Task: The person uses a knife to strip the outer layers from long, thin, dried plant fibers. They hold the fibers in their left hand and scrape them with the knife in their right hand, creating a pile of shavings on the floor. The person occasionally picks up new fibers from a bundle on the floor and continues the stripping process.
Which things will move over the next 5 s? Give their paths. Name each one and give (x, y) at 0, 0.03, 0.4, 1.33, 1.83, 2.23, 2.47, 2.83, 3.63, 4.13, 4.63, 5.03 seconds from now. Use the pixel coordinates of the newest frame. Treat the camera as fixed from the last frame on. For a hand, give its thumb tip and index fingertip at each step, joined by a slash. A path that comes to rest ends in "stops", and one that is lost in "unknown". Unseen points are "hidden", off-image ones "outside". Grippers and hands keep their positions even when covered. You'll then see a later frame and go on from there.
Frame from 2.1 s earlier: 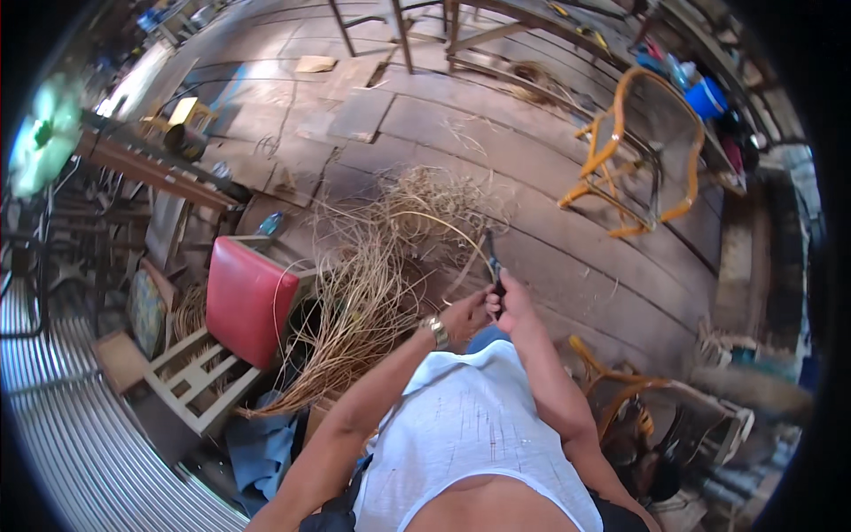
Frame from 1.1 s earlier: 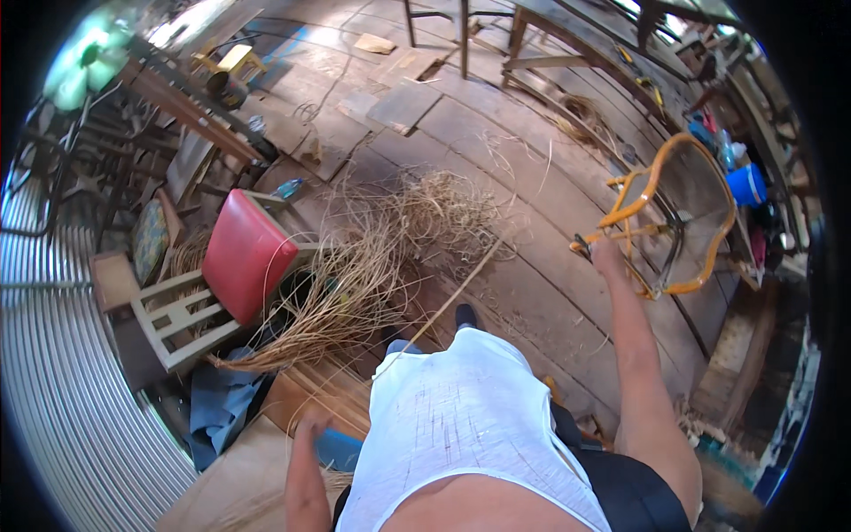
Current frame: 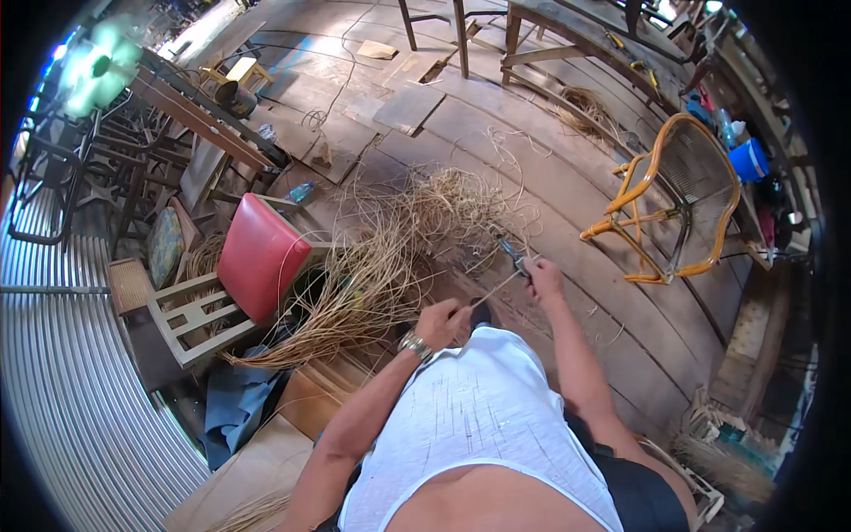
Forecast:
dark-bladed knife: (515, 258) (518, 256) (553, 230) (457, 251) (598, 202) (438, 281) (568, 241) (595, 182) (598, 184) (441, 275) (521, 236) (541, 276)
long thin rattan strand: (489, 293) (492, 292) (465, 317) (464, 273) (341, 391) (450, 299) (445, 334) (421, 331) (435, 333) (434, 309) (450, 311) (460, 303)
left hand: (469, 309)/(460, 315) (464, 316)/(456, 322) (369, 384)/(365, 389) (458, 282)/(457, 290) (307, 407)/(298, 406) (451, 304)/(449, 308) (340, 379)/(338, 379) (299, 405)/(295, 409) (306, 410)/(302, 409) (412, 324)/(414, 328) (373, 358)/(372, 363) (406, 323)/(406, 332)
right hand: (520, 260)/(522, 275) (529, 256)/(530, 270) (565, 230)/(566, 243) (473, 252)/(477, 268) (607, 201)/(608, 216) (455, 274)/(465, 280) (582, 239)/(584, 240) (606, 191)/(607, 188) (607, 185)/(611, 190) (454, 270)/(464, 274) (534, 235)/(539, 246) (556, 273)/(563, 278)

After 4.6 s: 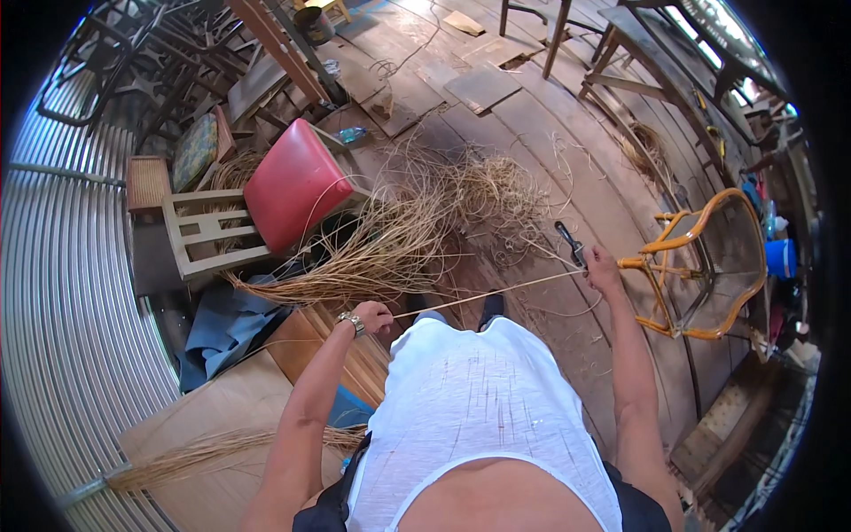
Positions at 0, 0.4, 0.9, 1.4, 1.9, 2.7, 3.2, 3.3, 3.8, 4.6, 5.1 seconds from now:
dark-bladed knife: (573, 246) (578, 290) (500, 290) (462, 287) (530, 236) (487, 260) (593, 253) (578, 251) (469, 266) (486, 252) (535, 243)
long thin rattan strand: (485, 294) (496, 289) (505, 319) (490, 290) (474, 294) (496, 273) (465, 311) (449, 318) (482, 277) (465, 301) (478, 294)
left hand: (392, 318)/(388, 323) (436, 293)/(434, 302) (500, 314)/(499, 323) (479, 300)/(477, 316) (403, 341)/(397, 348) (492, 281)/(485, 287) (336, 348)/(332, 354) (310, 359)/(305, 359) (473, 283)/(465, 293) (414, 313)/(398, 286) (419, 324)/(416, 328)
right hand: (585, 249)/(586, 261) (593, 291)/(597, 298) (517, 303)/(517, 311) (484, 293)/(488, 304) (544, 238)/(546, 252) (504, 265)/(508, 281) (602, 258)/(600, 271) (591, 257)/(591, 270) (484, 271)/(489, 286) (501, 253)/(507, 270) (548, 246)/(551, 258)

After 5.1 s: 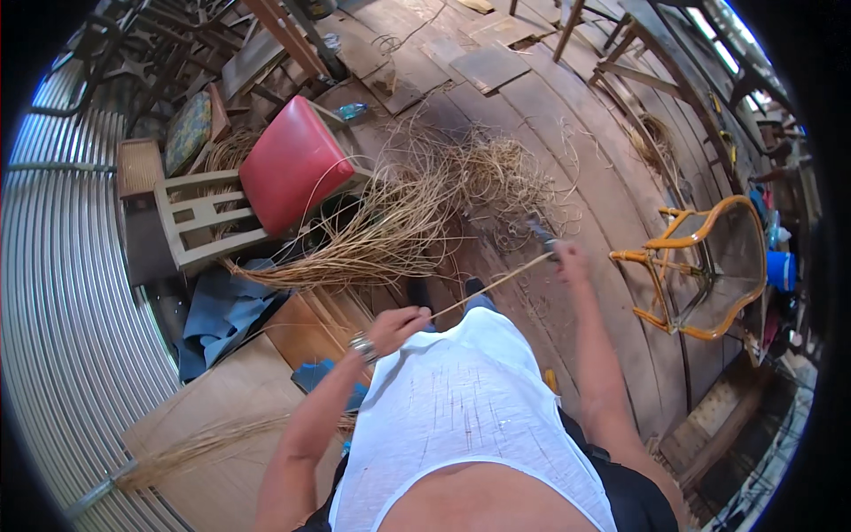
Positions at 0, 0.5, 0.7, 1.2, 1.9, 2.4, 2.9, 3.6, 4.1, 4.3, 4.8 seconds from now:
dark-bladed knife: (544, 237) (639, 190) (514, 214) (535, 190) (373, 243) (328, 325) (288, 269) (412, 271) (483, 274) (475, 264) (501, 274)
long thin rattan strand: (485, 289) (314, 408) (342, 350) (389, 306) (299, 318) (306, 345) (344, 303) (217, 445) (229, 433) stops
left hand: (425, 320)/(422, 323) (251, 409)/(247, 413) (409, 315)/(410, 301) (278, 400)/(277, 396) (261, 394)/(261, 389) (229, 420)/(235, 421) (308, 374)/(318, 373) (139, 487)/(143, 486) (305, 445)/(309, 437) (366, 432)/(377, 429) (320, 416)/(322, 426)
right hand: (557, 241)/(558, 253) (650, 194)/(648, 205) (530, 216)/(535, 227) (542, 183)/(547, 190) (385, 236)/(386, 242) (335, 316)/(348, 321) (297, 270)/(294, 275) (435, 266)/(433, 277) (482, 263)/(486, 276) (477, 256)/(481, 268) (510, 272)/(516, 281)

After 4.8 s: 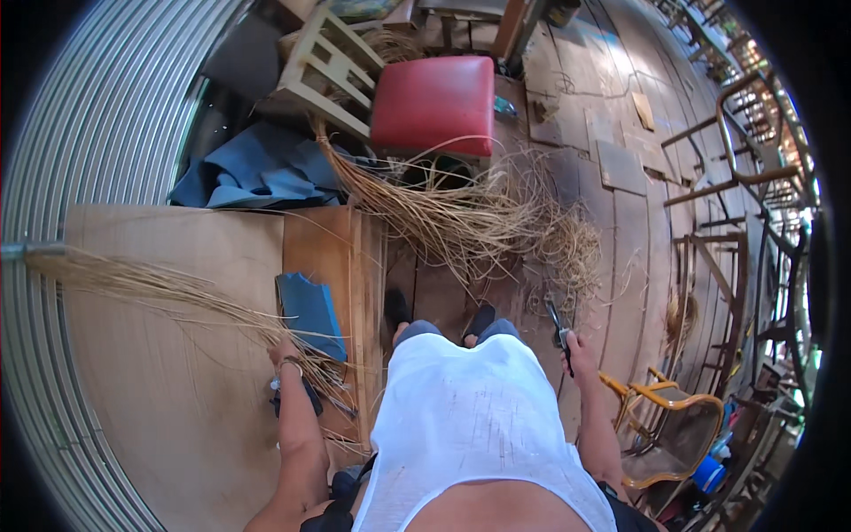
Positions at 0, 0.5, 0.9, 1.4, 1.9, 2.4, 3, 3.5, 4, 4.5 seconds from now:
dark-bladed knife: (560, 329) (559, 450) (496, 460) (506, 439) (495, 444) (503, 441) (549, 450) (476, 437) (467, 435) (466, 427)
long thin rattan strand: hidden hidden hidden (411, 230) (429, 270) (446, 277) hidden hidden hidden hidden
left hand: (282, 335)/(275, 346) (411, 272)/(402, 268) (425, 234)/(424, 240) (422, 229)/(423, 235) (463, 299)/(465, 300) (497, 318)/(493, 315) (468, 304)/(454, 298) (464, 233)/(456, 228) (480, 194)/(477, 190) (491, 181)/(486, 177)
right hand: (569, 333)/(566, 343) (568, 455)/(564, 466) (504, 469)/(500, 479) (514, 449)/(506, 458) (504, 452)/(495, 462) (511, 447)/(503, 457) (555, 456)/(549, 464) (486, 443)/(480, 454) (474, 443)/(467, 451) (476, 431)/(467, 440)

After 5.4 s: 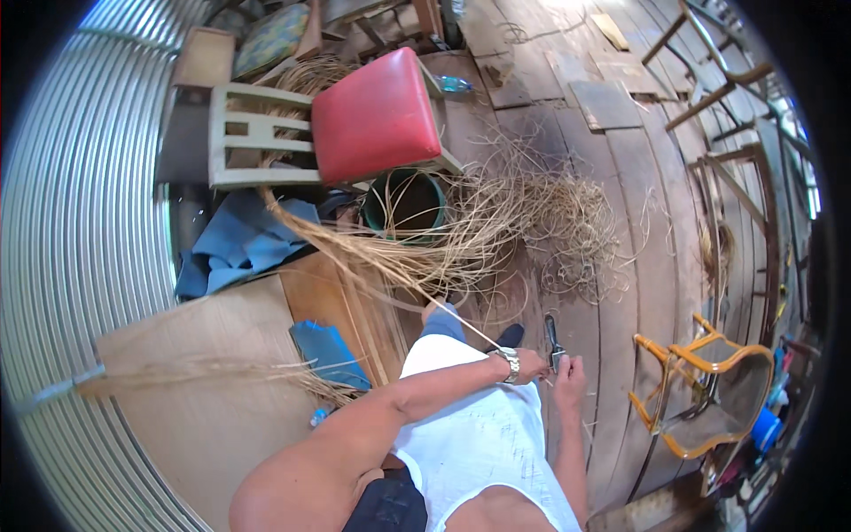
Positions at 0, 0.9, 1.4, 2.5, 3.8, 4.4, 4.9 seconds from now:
dark-bladed knife: (555, 346) (694, 392) (643, 374) (620, 341) (564, 368) (555, 353) (556, 341)
long thin rattan strand: (445, 311) (489, 317) (562, 359) (548, 322) (576, 362) (568, 363) (548, 364)
left hand: (537, 375)/(540, 378) (450, 309)/(451, 300) (478, 317)/(470, 310) (529, 334)/(522, 328) (560, 371)/(554, 370) (547, 379)/(539, 378) (536, 378)/(526, 373)
right hand: (566, 358)/(567, 369) (696, 397)/(693, 400) (650, 384)/(647, 386) (629, 353)/(626, 354) (576, 380)/(572, 382) (558, 372)/(557, 373) (566, 351)/(561, 362)

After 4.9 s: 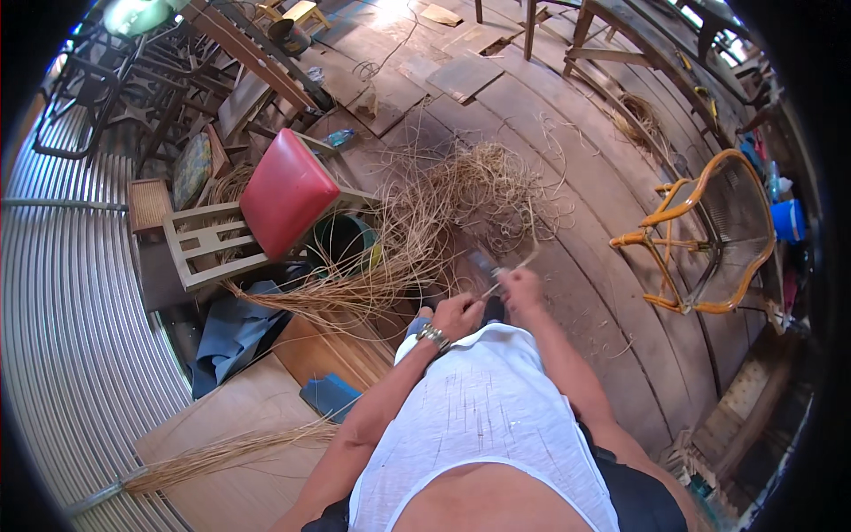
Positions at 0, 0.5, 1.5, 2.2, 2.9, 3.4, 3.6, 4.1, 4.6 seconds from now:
dark-bladed knife: (488, 269) (440, 258) (462, 243) (531, 195) (449, 264) (497, 224) (463, 252) (500, 234) (552, 197)
long thin rattan strand: (491, 290) (469, 257) (453, 297) (442, 301) (458, 277) (472, 287) (465, 281) (469, 282) (285, 241)
left hand: (482, 306)/(475, 309) (453, 272)/(447, 285) (417, 306)/(410, 293) (330, 396)/(325, 406) (450, 288)/(445, 298) (351, 365)/(335, 353) (443, 294)/(435, 287) (427, 312)/(419, 322) (320, 317)/(328, 319)
right hand: (502, 272)/(507, 284) (460, 261)/(468, 273) (475, 244)/(485, 259) (543, 194)/(550, 210) (463, 263)/(473, 276) (511, 226)/(521, 241) (473, 251)/(484, 265) (514, 238)/(521, 250) (580, 192)/(577, 203)

